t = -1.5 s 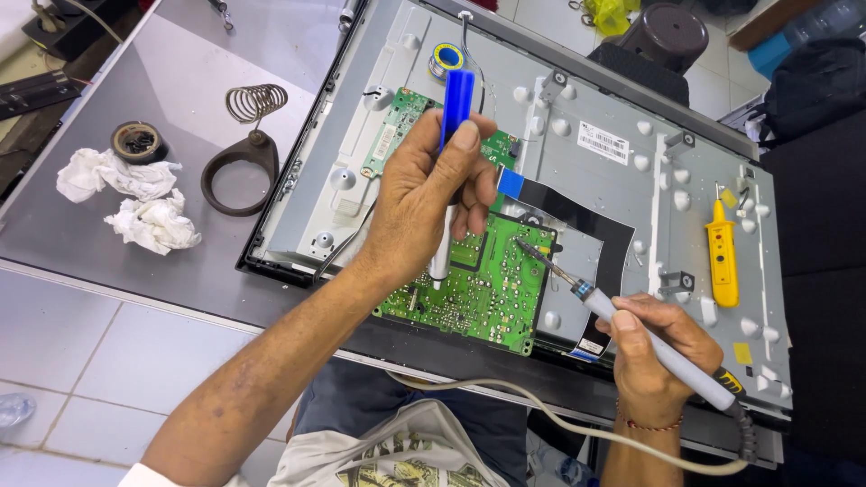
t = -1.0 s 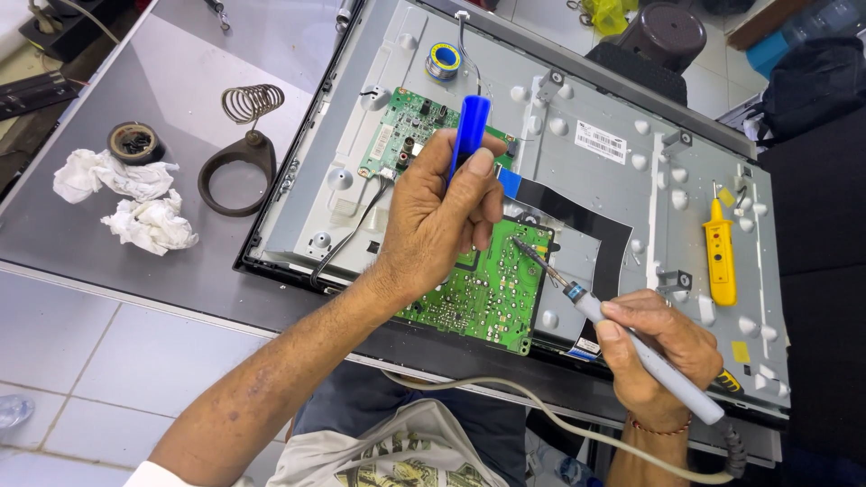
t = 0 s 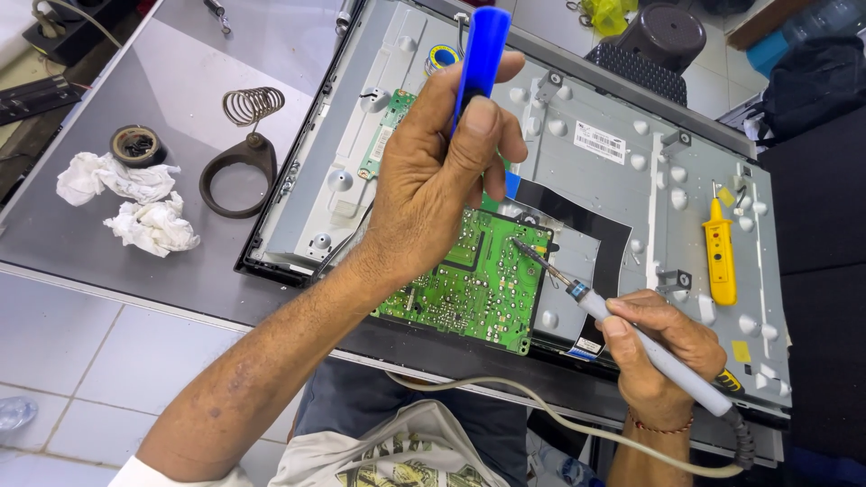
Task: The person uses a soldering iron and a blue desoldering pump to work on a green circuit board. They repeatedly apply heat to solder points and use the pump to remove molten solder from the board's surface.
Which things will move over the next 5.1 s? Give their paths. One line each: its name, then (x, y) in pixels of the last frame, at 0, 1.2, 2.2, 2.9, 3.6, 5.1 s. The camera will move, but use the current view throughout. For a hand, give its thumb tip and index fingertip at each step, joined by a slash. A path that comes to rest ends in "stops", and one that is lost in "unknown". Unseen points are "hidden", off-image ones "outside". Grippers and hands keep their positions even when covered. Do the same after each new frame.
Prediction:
blue desoldering pump: (468, 122) (468, 126) (486, 143) (476, 154) (454, 200) (472, 198)
grey soldering iron: (636, 338) (654, 318) (648, 313) (649, 315) (645, 320) (631, 337)
left hand: (485, 110)/(518, 65) (457, 44)/(525, 106) (512, 135)/(498, 116) (503, 151)/(490, 143) (481, 207)/(466, 180) (500, 209)/(485, 184)
right hand: (609, 316)/(612, 308) (623, 301)/(621, 286) (628, 301)/(626, 284) (627, 300)/(629, 285) (620, 307)/(626, 290) (609, 316)/(610, 310)

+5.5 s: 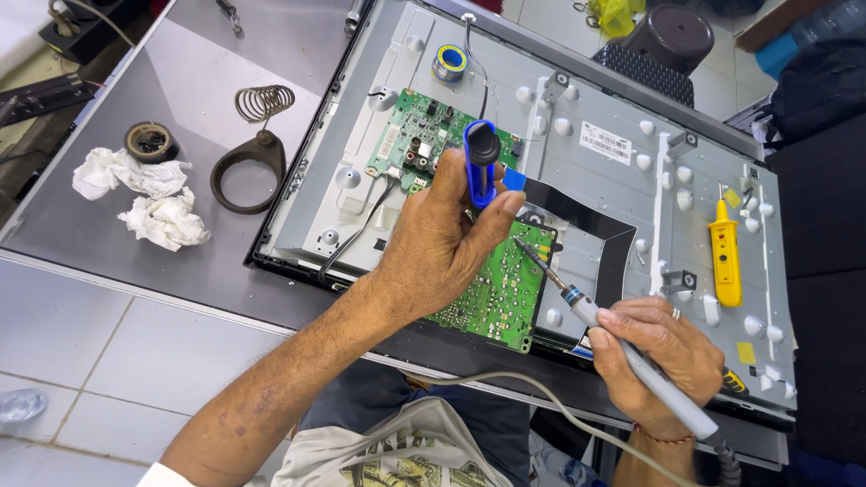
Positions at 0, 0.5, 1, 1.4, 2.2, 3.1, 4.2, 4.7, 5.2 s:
blue desoldering pump: (483, 192) (447, 135) (466, 126) (476, 150) (461, 182) (396, 157) (344, 156) (484, 133) (517, 156)
left hand: (510, 204)/(493, 178) (465, 129)/(487, 110) (466, 111)/(457, 205) (491, 140)/(483, 212) (506, 197)/(497, 190) (417, 155)/(443, 149) (337, 111)/(356, 116) (514, 131)/(501, 101) (549, 165)/(538, 120)
right hand: (593, 326)/(602, 319) (612, 318)/(617, 312) stops

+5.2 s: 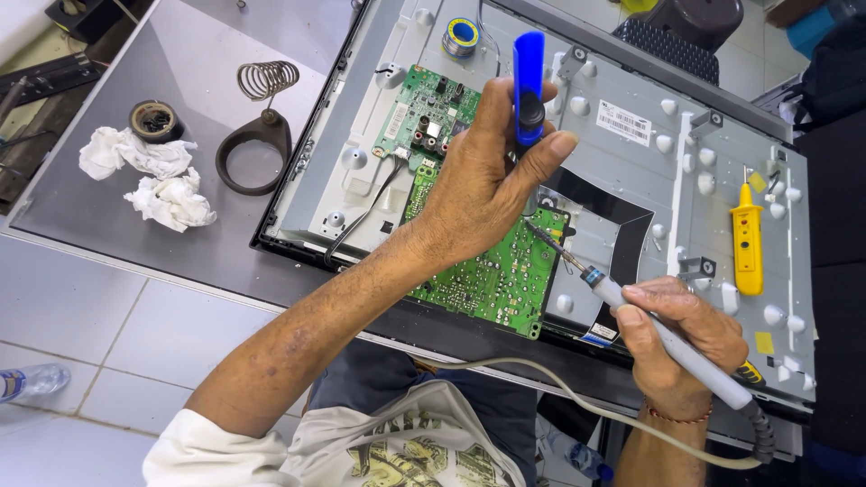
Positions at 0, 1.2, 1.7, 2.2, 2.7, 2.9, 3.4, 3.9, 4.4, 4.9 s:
blue desoldering pump: (529, 133) (421, 175) (466, 196) (483, 184) (485, 184) (486, 184) (485, 182) (486, 177) (411, 85) (424, 89)
grey soldering iron: (647, 322) (645, 326) (624, 335) (610, 349) (620, 340) (619, 340) (657, 302) (662, 291) stops
left hand: (563, 142)/(552, 94) (457, 186)/(441, 142) (507, 218)/(485, 167) (525, 205)/(502, 173) (525, 204)/(497, 176) (526, 203)/(498, 175) (524, 204)/(501, 176) (523, 200)/(508, 170) (415, 1)/(463, 12) (430, 22)/(478, 15)
right hand: (624, 304)/(632, 297) (631, 314)/(639, 304) (607, 316)/(616, 310) (588, 324)/(599, 319) (601, 319)/(610, 315) (601, 319)/(610, 312) (644, 290)/(647, 278) (656, 278)/(653, 269) stops

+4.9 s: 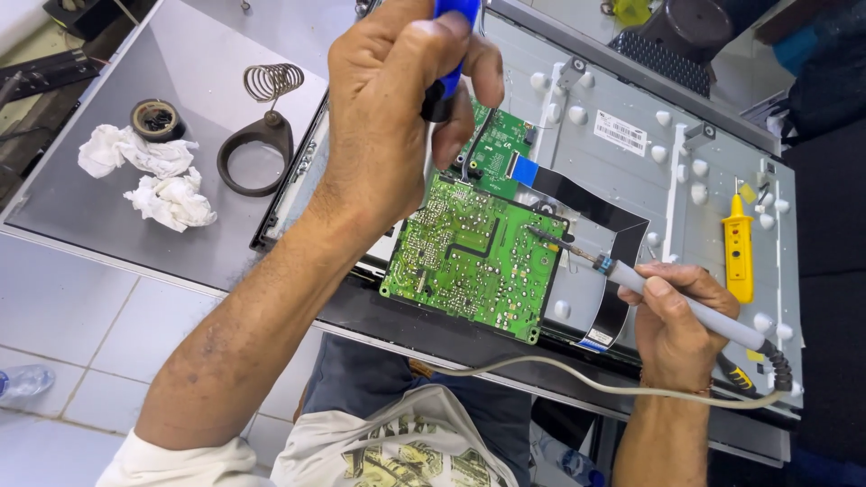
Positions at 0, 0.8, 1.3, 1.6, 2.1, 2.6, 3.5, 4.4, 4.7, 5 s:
blue desoldering pump: (441, 92) (471, 108) (495, 127) (492, 128) (493, 131) (491, 134) (492, 139) (377, 179) (388, 201) (416, 227)
grey soldering iron: (663, 296) (660, 298) (664, 297) (672, 295) (668, 296) (667, 295) (666, 295) (684, 319) (659, 326) (646, 332)
left hand: (450, 28)/(496, 22) (515, 120)/(495, 80) (535, 137)/(520, 104) (531, 138)/(515, 103) (533, 142)/(516, 110) (529, 143)/(513, 111) (529, 148)/(517, 119) (404, 174)/(396, 155) (412, 198)/(400, 176) (460, 232)/(438, 210)
right hand: (651, 282)/(650, 271) (654, 285)/(653, 277) (653, 282)/(652, 272) (657, 280)/(656, 266) (657, 283)/(658, 270) (656, 282)/(655, 272) (655, 282)/(654, 270) (678, 305)/(685, 294) (650, 308)/(651, 297) (635, 315)/(640, 303)

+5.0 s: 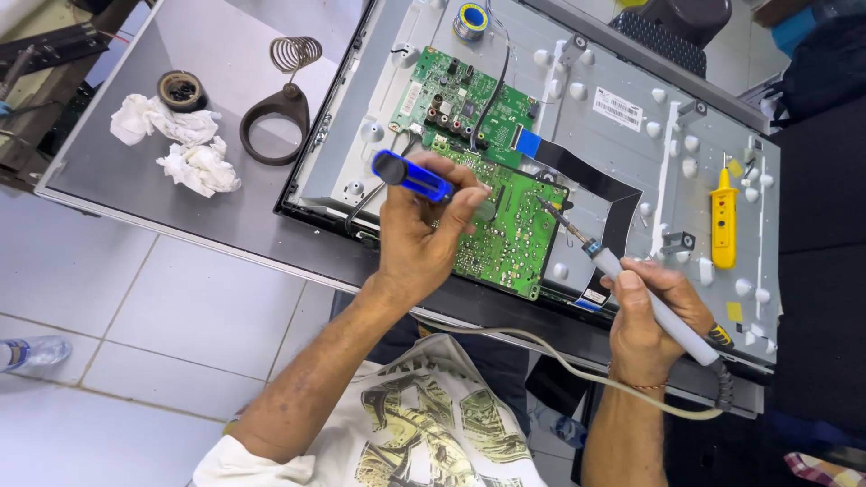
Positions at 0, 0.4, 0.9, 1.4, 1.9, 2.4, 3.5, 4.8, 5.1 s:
blue desoldering pump: (436, 189) (459, 224) (463, 228) (472, 235) (476, 230) (475, 229) (487, 197) stops
grey soldering iron: (636, 289) (616, 299) (608, 296) (610, 310) (622, 294) (627, 285) (643, 279) (631, 284) (632, 283)
left hand: (475, 194)/(455, 174) (502, 222)/(481, 205) (505, 223)/(484, 208) (513, 230)/(493, 213) (516, 229)/(498, 210) (514, 226)/(498, 208) (524, 206)/(506, 188) stops
right hand: (626, 274)/(631, 264) (601, 276)/(604, 270) (594, 276)/(596, 273) (598, 284)/(598, 283) (613, 277)/(612, 271) (619, 270)/(616, 258) (630, 258)/(626, 250) (621, 266)/(619, 260) (621, 267)/(620, 259)

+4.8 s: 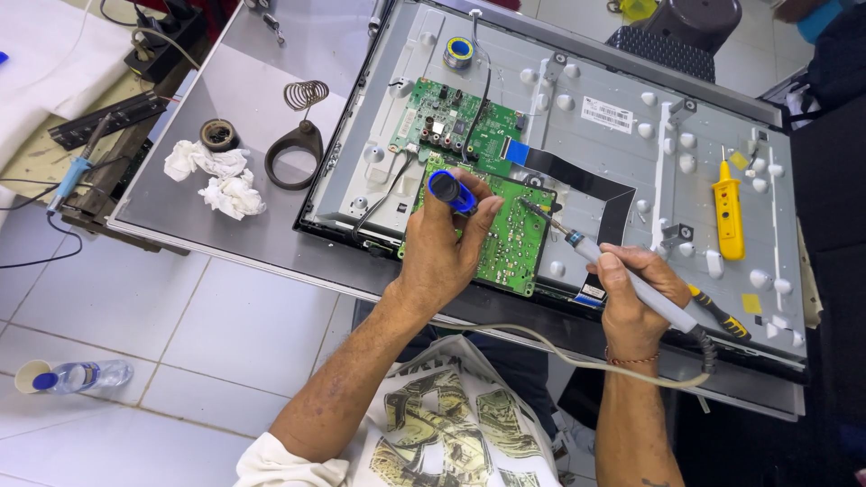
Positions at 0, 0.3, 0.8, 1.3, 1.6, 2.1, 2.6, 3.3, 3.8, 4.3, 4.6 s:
blue desoldering pump: (460, 199) (459, 198) (460, 198) (457, 199) (456, 198) (451, 194) (385, 99) (422, 88) (463, 74) (468, 89) (471, 98)
grey soldering iron: (617, 272) (617, 270) (616, 271) (613, 273) (611, 275) (616, 279) (622, 281) (621, 282) (624, 281) (659, 259) (656, 238)
left hand: (492, 204)/(474, 184) (492, 205)/(474, 185) (492, 205)/(474, 185) (489, 205)/(472, 185) (489, 205)/(473, 186) (483, 197)/(464, 178) (412, 92)/(418, 67) (406, 23)/(470, 79) (469, 32)/(484, 40) (509, 89)/(487, 62) (506, 102)/(492, 75)
right hand: (605, 255)/(605, 250) (605, 256)/(605, 249) (601, 254)/(601, 248) (601, 257)/(603, 252) (598, 259)/(599, 256) (605, 263)/(605, 258) (607, 271)/(611, 262) (607, 267)/(608, 257) (609, 268)/(613, 258) (648, 240)/(646, 233) (639, 249)/(649, 220)

